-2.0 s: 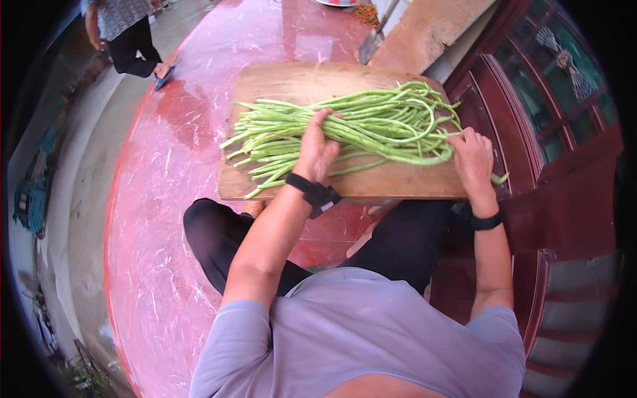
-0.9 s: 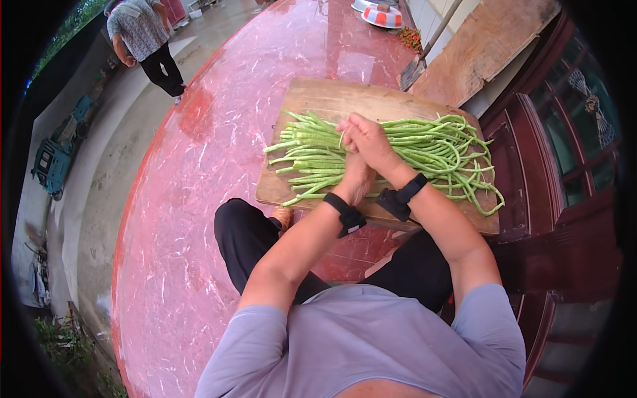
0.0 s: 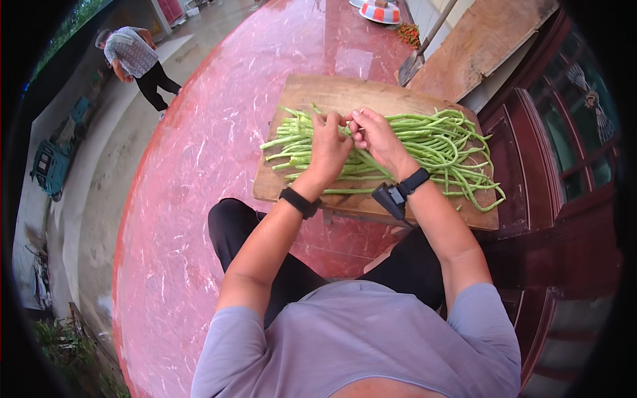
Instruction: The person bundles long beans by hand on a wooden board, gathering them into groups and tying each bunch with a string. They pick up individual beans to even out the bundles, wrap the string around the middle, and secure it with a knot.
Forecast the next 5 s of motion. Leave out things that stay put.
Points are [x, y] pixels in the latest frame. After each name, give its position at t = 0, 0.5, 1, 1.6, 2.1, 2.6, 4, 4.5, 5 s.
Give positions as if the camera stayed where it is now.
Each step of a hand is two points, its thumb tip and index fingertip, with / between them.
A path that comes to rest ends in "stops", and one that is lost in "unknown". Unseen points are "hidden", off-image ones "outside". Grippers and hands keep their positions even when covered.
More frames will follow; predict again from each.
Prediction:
bundle of green long beans: [370, 161] [370, 161] [370, 161] [370, 161] [370, 161] [370, 161] [389, 156] [394, 125] [389, 107]
pale tying string: [349, 124] [356, 127] [348, 133] hidden hidden [341, 126] [372, 110] [351, 111] [350, 92]
left hand: [348, 132]/[342, 121] [348, 126]/[343, 123] [345, 126]/[337, 127] [348, 129]/[348, 129] [348, 131]/[348, 125] [339, 130]/[332, 132] [348, 131]/[368, 104] [339, 110]/[350, 98] [334, 94]/[349, 80]
right hand: [355, 111]/[349, 117] [357, 110]/[348, 114] [354, 134]/[357, 135] [354, 128]/[348, 125] [349, 127]/[344, 129] [345, 123]/[344, 122] [367, 133]/[365, 115] [411, 170]/[427, 127] [392, 159]/[426, 112]

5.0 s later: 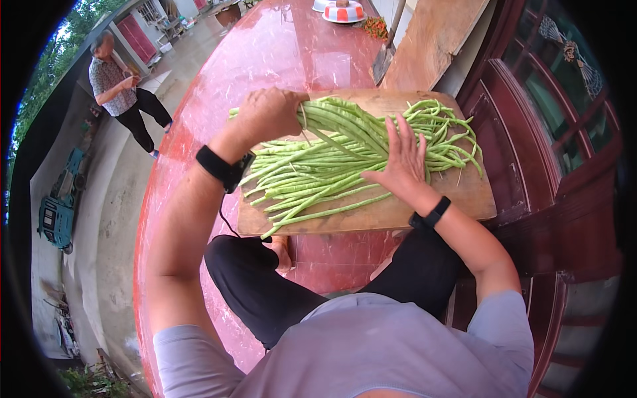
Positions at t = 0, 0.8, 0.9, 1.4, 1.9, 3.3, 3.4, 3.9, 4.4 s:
bundle of green long beans: [350, 119] [346, 93] [354, 118] [351, 113] stops
left hand: [291, 120]/[305, 101] [291, 114]/[299, 101] [295, 124]/[302, 117] [304, 155]/[302, 124] [302, 200]/[312, 162] [317, 162]/[326, 160] [304, 160]/[313, 158] [274, 157]/[295, 157] [252, 158]/[264, 155]
right hand: [369, 170]/[392, 115] [398, 77]/[381, 71] [410, 105]/[394, 96] [393, 115]/[393, 110] [394, 137]/[403, 137] [408, 134]/[416, 131] [376, 136]/[376, 127] [327, 153]/[319, 144] [416, 138]/[416, 133]

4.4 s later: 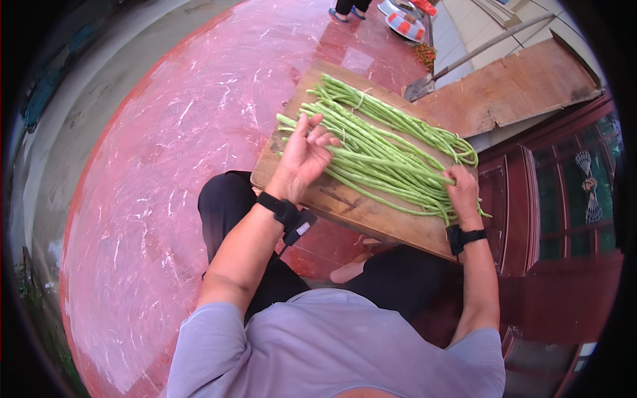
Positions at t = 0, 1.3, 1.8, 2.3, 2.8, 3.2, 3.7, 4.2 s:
bundle of green long beans: [383, 167] [369, 182] [367, 181] [365, 180] [373, 175] stops
left hand: [303, 110]/[320, 114] [326, 121]/[339, 123] unknown
right hand: [446, 174]/[449, 170] [366, 132]/[368, 128] [367, 123]/[367, 124] [353, 154]/[354, 144] [378, 135]/[381, 130] [368, 152]/[370, 143] [373, 152]/[370, 149] [382, 131]/[382, 130]

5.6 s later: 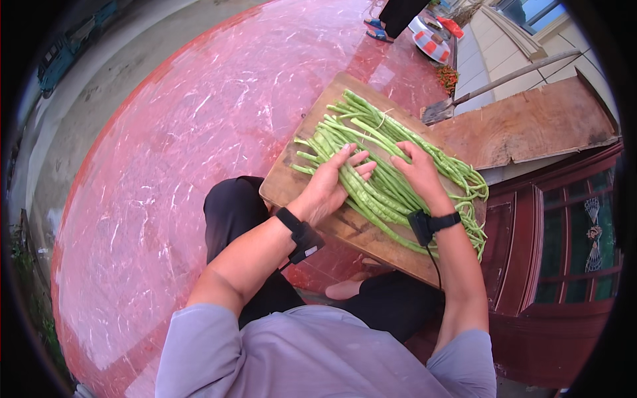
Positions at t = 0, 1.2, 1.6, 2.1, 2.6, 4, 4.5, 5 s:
left hand: [349, 144]/[357, 144] [354, 142]/[370, 146] [360, 149]/[374, 159] [348, 142]/[344, 156] [342, 142]/[343, 154] [352, 147]/[365, 149] [357, 148]/[373, 148] [355, 153]/[357, 160]
right hand: [393, 155]/[396, 145] [394, 186]/[401, 172] [389, 187]/[380, 174] [475, 207]/[473, 204] [451, 222]/[450, 202] [396, 200]/[398, 195] [392, 201]/[393, 196] [401, 175]/[400, 169]

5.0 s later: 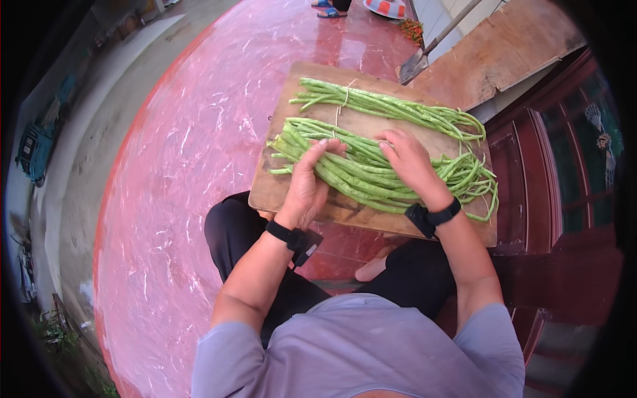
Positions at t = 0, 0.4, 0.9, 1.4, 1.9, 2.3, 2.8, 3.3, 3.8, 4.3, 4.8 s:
left hand: [326, 139]/[332, 144] [319, 138]/[324, 141] [323, 136]/[330, 137] [326, 136]/[333, 143] [327, 136]/[331, 139] [320, 136]/[320, 145] [315, 141]/[317, 146] [320, 143]/[318, 147] [311, 142]/[311, 147] [308, 137]/[312, 139] [310, 134]/[311, 140]
right hand: [383, 144]/[381, 138] [367, 144]/[370, 140] [377, 160]/[379, 151] [391, 183]/[390, 172] [390, 186]/[388, 172] [471, 163]/[467, 153] [413, 170]/[404, 159] [377, 162]/[372, 152] [340, 137]/[337, 135] [420, 177]/[425, 168] [464, 219]/[469, 222]

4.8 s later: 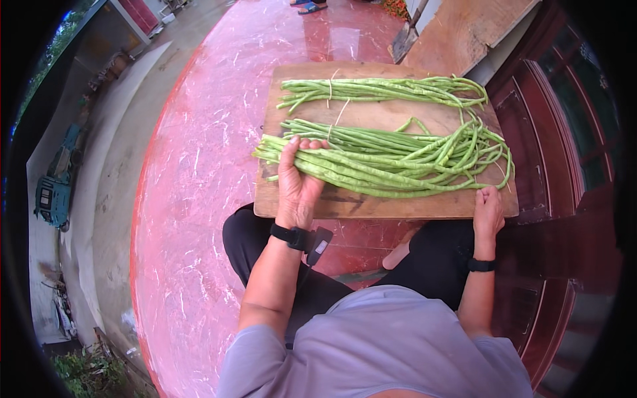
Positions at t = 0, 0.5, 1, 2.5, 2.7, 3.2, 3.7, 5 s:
bundle of green long beans: [370, 173] [365, 173] [357, 174] [355, 174] [359, 172] [351, 171] stops
pale tying string: [501, 177] [458, 196] [356, 82] [330, 167] [325, 161] [317, 148] [320, 135] [312, 148]
left hand: [294, 135]/[297, 141] [300, 131]/[306, 129] [307, 135]/[311, 131] [309, 132]/[315, 136] [308, 134]/[313, 135] [303, 135]/[253, 133] [312, 141]/[307, 138] [306, 137]/[312, 130]
right hand: [478, 189]/[484, 191] [505, 197]/[506, 190] [412, 125]/[409, 113] [329, 193]/[320, 186] [318, 195]/[307, 190] [323, 125]/[320, 124] [325, 112]/[321, 115] [321, 150]/[319, 147]

